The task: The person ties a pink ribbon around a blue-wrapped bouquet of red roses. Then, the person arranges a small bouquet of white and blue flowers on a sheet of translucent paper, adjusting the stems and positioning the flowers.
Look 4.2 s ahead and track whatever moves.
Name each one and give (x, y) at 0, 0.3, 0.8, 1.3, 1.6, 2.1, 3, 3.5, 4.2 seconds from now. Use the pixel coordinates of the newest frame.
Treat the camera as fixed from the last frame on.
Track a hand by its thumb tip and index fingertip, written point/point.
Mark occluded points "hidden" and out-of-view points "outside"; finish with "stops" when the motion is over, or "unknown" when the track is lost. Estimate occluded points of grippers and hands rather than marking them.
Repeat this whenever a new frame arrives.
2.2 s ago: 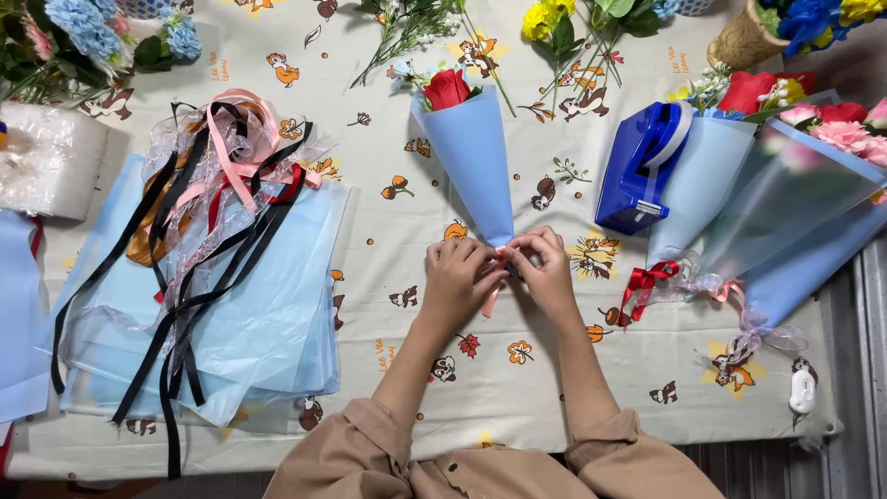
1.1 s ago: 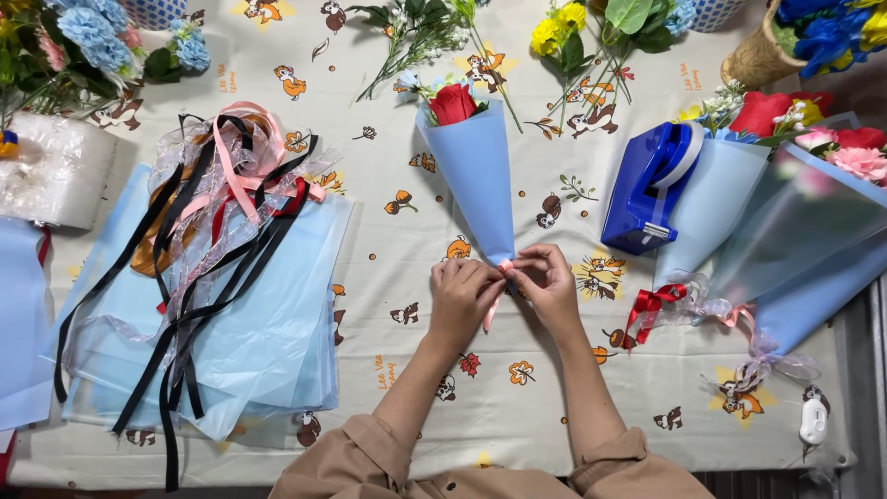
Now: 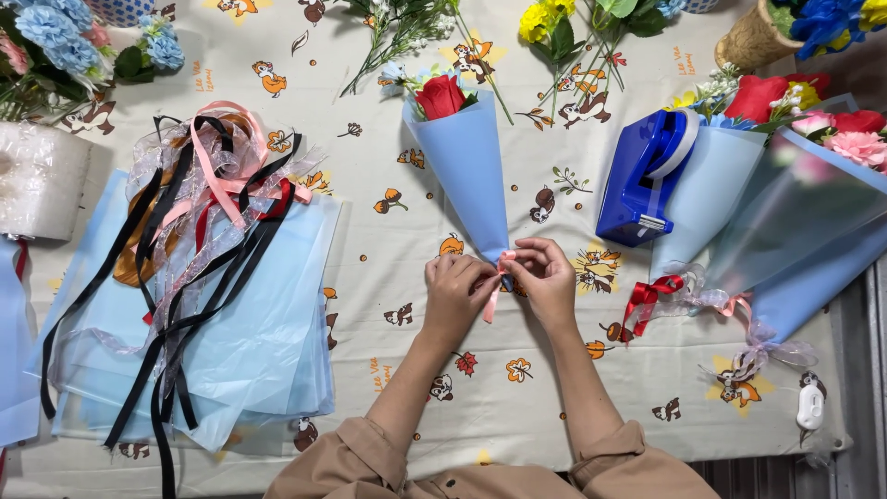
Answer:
pink satin ribbon: (502, 266) (504, 265) (514, 268) (499, 271) (498, 270) (498, 275) (494, 277) (495, 286) (500, 279)
left hand: (500, 275)/(494, 275) (501, 279)/(496, 272) (509, 296)/(496, 273) (486, 268)/(489, 264) (480, 265)/(478, 253) (480, 269)/(467, 253) (473, 265)/(464, 253) (471, 262)/(479, 259) (503, 286)/(496, 265)
right hand: (496, 262)/(515, 243) (505, 260)/(519, 241) (526, 264)/(533, 253) (499, 281)/(514, 258) (499, 279)/(516, 257) (502, 284)/(520, 260) (501, 289)/(515, 276) (501, 291)/(513, 276) (505, 284)/(513, 271)

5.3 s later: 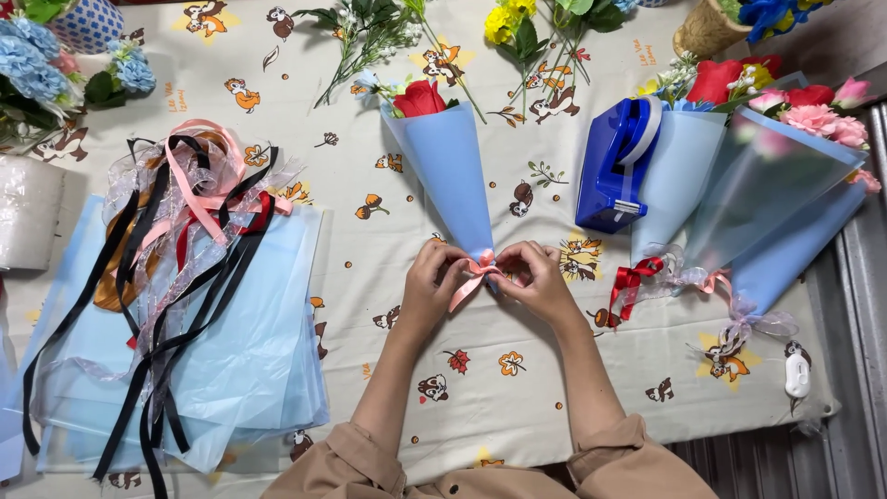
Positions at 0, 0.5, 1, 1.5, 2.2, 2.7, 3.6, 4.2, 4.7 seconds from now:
left hand: (466, 258)/(469, 258) (474, 264)/(469, 262) (476, 271)/(470, 260) (464, 270)/(474, 259) (487, 295)/(481, 268) (483, 275)/(477, 269) stops
right hand: (490, 279)/(499, 262) (473, 276)/(480, 268) (477, 270)/(483, 266) (482, 261)/(485, 249) (489, 259)/(493, 257) (491, 256)/(495, 256) (489, 264)/(498, 247) (520, 261)/(525, 255) (497, 275)/(503, 269)

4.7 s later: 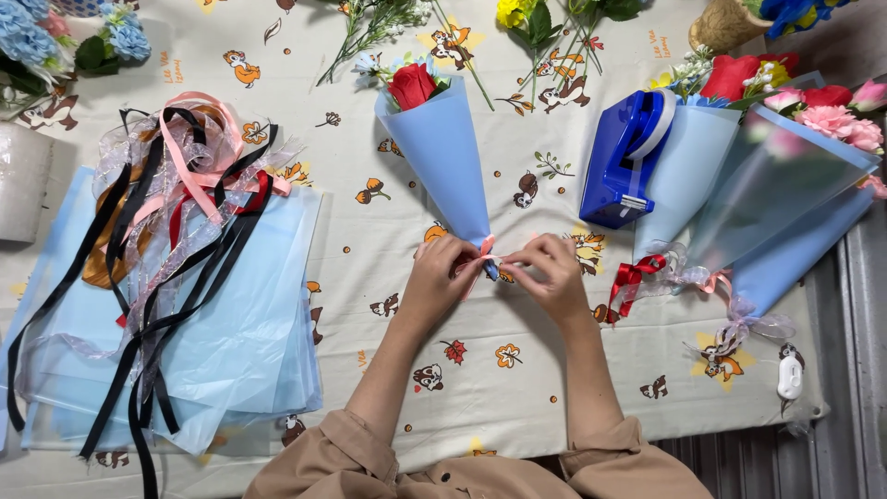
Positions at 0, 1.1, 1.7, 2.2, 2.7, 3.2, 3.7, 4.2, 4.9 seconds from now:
left hand: (485, 264)/(481, 257) (459, 243)/(462, 242) (473, 284)/(476, 265) (473, 270)/(481, 260) (465, 262)/(468, 244) (481, 269)/(491, 260) (476, 271)/(495, 267) (474, 268)/(490, 258) (479, 271)/(487, 265)
right hand: (499, 265)/(505, 260) (505, 255)/(500, 254) (511, 251)/(496, 238) (494, 254)/(493, 253) (502, 252)/(502, 254) (504, 245)/(509, 236) (505, 237)/(514, 229) (493, 246)/(507, 240) (488, 252)/(504, 234)

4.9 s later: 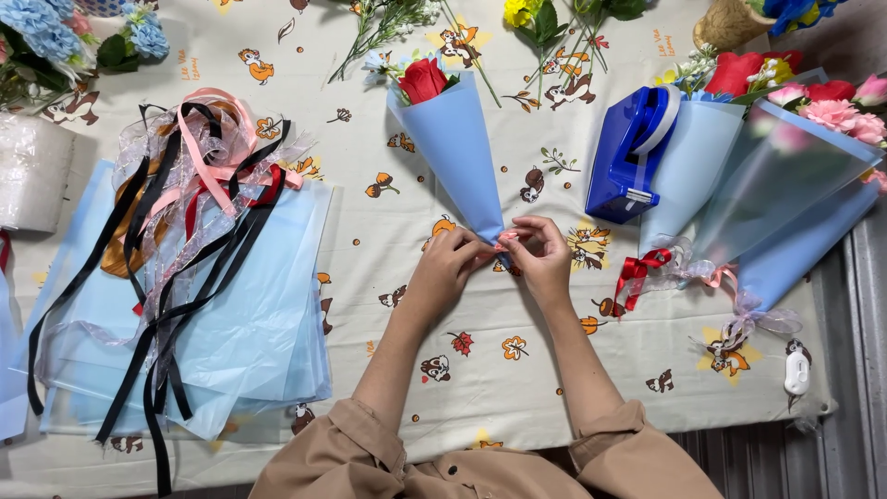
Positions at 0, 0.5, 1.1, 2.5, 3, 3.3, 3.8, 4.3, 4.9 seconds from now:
blue-wrapped red rose bouquet: (452, 140) (449, 141) (449, 141) (448, 141) (450, 140) (454, 147) (452, 148) (456, 160) (454, 157)
pink satin ribbon: (503, 241) (501, 243) (501, 242) (493, 249) (491, 249) (496, 252) (497, 254) (485, 264) (487, 265)
left hand: (486, 258)/(495, 252) (483, 259)/(493, 255) (481, 258)/(489, 258) (475, 243)/(479, 223) (452, 226)/(461, 216) (428, 220)/(437, 210) (429, 97)/(412, 95) (464, 120)/(446, 100) (473, 96)/(449, 77)
right hand: (495, 241)/(511, 223) (500, 244)/(505, 217) (504, 248)/(522, 233) (511, 243)/(526, 237) (502, 254)/(522, 247) (501, 257)/(517, 248) (507, 255)/(520, 249) (493, 268)/(505, 268) (494, 269)/(506, 277)

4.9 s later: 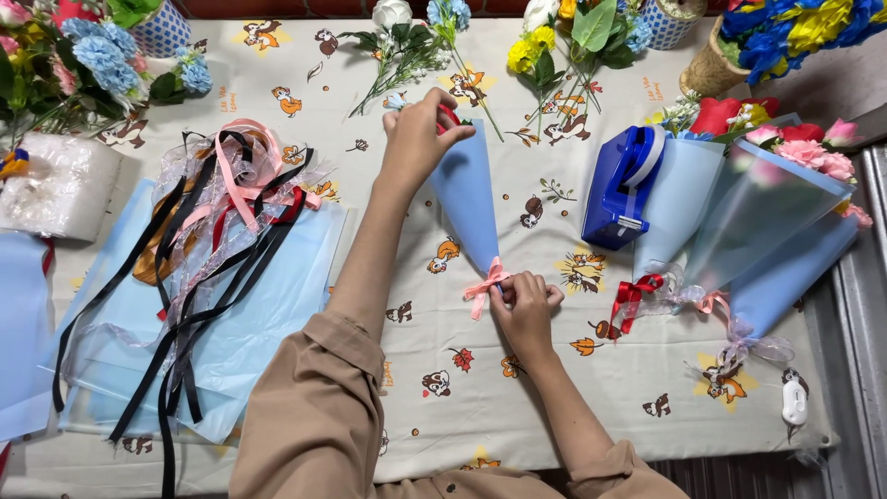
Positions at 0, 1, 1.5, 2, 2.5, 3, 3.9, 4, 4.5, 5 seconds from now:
pink satin ribbon: (486, 284) (488, 285) (484, 288) (484, 288) (479, 288) (472, 291) (478, 293) (477, 291) (481, 283) (470, 276)
left hand: (475, 130)/(455, 114) (414, 148)/(418, 148) (431, 240)/(439, 243) (457, 273)/(461, 276) (456, 273)/(463, 277) (429, 251)/(443, 257) (459, 320)/(451, 290) (466, 311)/(457, 288) (475, 296)/(473, 288) (472, 285)/(470, 287)
right hand: (493, 288)/(504, 296) (493, 292)/(504, 291) (537, 267)/(537, 293) (535, 276)/(533, 303) (484, 302)/(501, 287) (472, 300)/(480, 290) (480, 302)/(480, 298) (479, 300)/(480, 297) (487, 290)/(487, 291) (500, 284)/(505, 274)

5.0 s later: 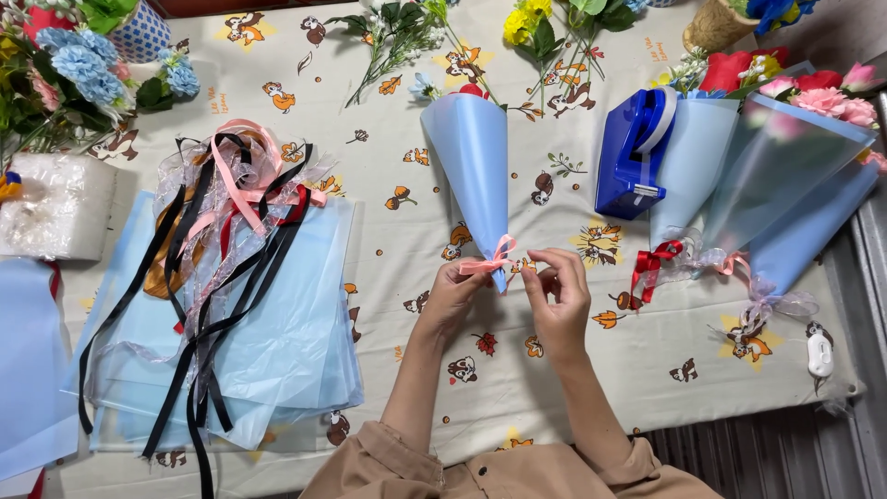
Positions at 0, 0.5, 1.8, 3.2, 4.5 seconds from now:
right hand: (528, 267)/(531, 256) (510, 274)/(511, 268) (524, 248)/(527, 249) (497, 283)/(503, 270) (481, 289)/(485, 272)

